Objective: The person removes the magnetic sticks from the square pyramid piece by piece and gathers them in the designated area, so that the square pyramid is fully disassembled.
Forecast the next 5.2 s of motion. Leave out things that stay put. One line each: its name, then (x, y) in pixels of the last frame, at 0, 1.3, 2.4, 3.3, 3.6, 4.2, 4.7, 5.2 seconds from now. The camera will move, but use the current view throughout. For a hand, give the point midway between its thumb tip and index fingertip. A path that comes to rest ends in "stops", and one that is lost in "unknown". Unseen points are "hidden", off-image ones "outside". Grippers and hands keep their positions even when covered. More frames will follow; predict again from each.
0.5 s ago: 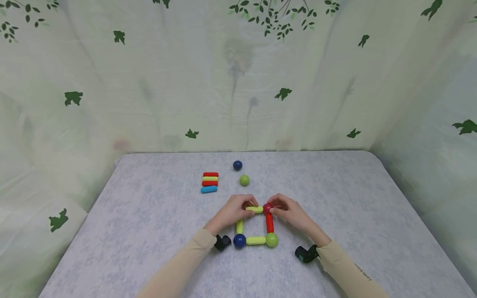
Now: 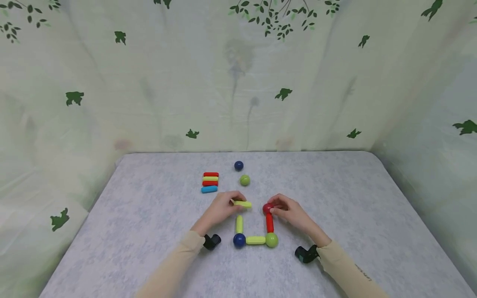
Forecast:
lime green magnetic stick: (243, 204) (208, 192) stops
lime green magnetic stick: (239, 224) (239, 224) (240, 225) (237, 221) (230, 217) (210, 204) (208, 199) (209, 198)
left hand: (238, 205) (202, 192) (237, 227) (236, 225) (227, 219) (207, 204) (204, 199) (207, 198)

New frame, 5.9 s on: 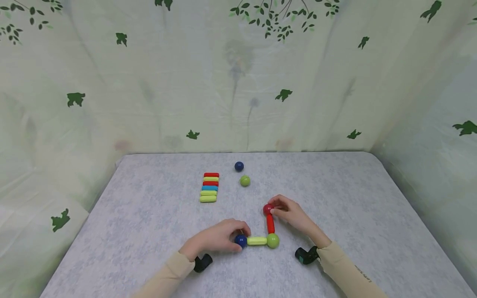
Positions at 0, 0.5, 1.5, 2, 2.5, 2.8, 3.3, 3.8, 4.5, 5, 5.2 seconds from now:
dark blue magnetic ball: (241, 241) (241, 240) (243, 207) (250, 193) (254, 188) stops
lime green magnetic stick: (257, 241) (257, 241) (257, 241) (257, 241) (257, 241) (257, 241) (257, 241) (256, 244) (254, 243) (241, 234) (225, 222)
left hand: (239, 242) (241, 244) (242, 207) (247, 193) (250, 187) (248, 185) (244, 215) (255, 245) (253, 243) (239, 233) (224, 222)

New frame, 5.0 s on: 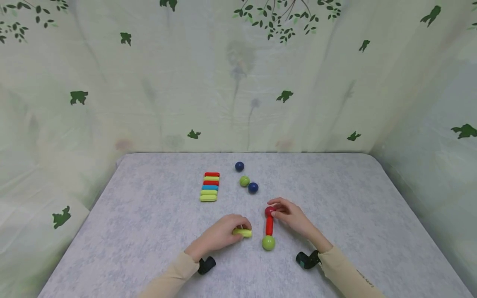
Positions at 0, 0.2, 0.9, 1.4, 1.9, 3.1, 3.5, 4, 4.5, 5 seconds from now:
lime green magnetic stick: (242, 233) (226, 221) (208, 204) stops
lime green magnetic ball: (268, 243) (264, 242) (251, 233) (252, 233) (252, 233) (250, 225) (246, 205) (245, 191) stops
red magnetic ball: (270, 212) (272, 213) (278, 220) (281, 224) stops
left hand: (240, 233) (224, 221) (204, 204) (204, 204) (216, 206) (249, 227) (244, 205) (242, 191) (239, 191) (251, 223)
right hand: (263, 209) (265, 210) (271, 217) (272, 221) stops

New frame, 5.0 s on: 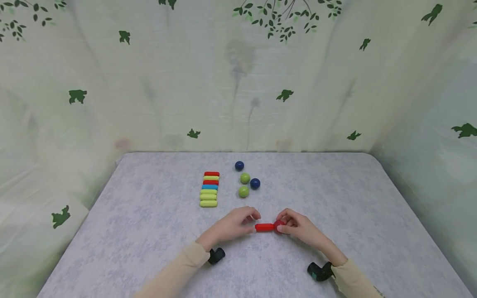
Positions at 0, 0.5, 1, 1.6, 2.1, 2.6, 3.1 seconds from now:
red magnetic stick: (265, 228) (264, 229) (250, 220) (212, 213) (207, 210) stops
red magnetic ball: (279, 226) (279, 227) (277, 225) (268, 215) (263, 199) (261, 192) (260, 191)
left hand: (250, 223) (260, 228) (246, 220) (208, 214) (203, 210) stops
right hand: (270, 224) (270, 225) (268, 222) (260, 212) (255, 197) (253, 190) (252, 188)

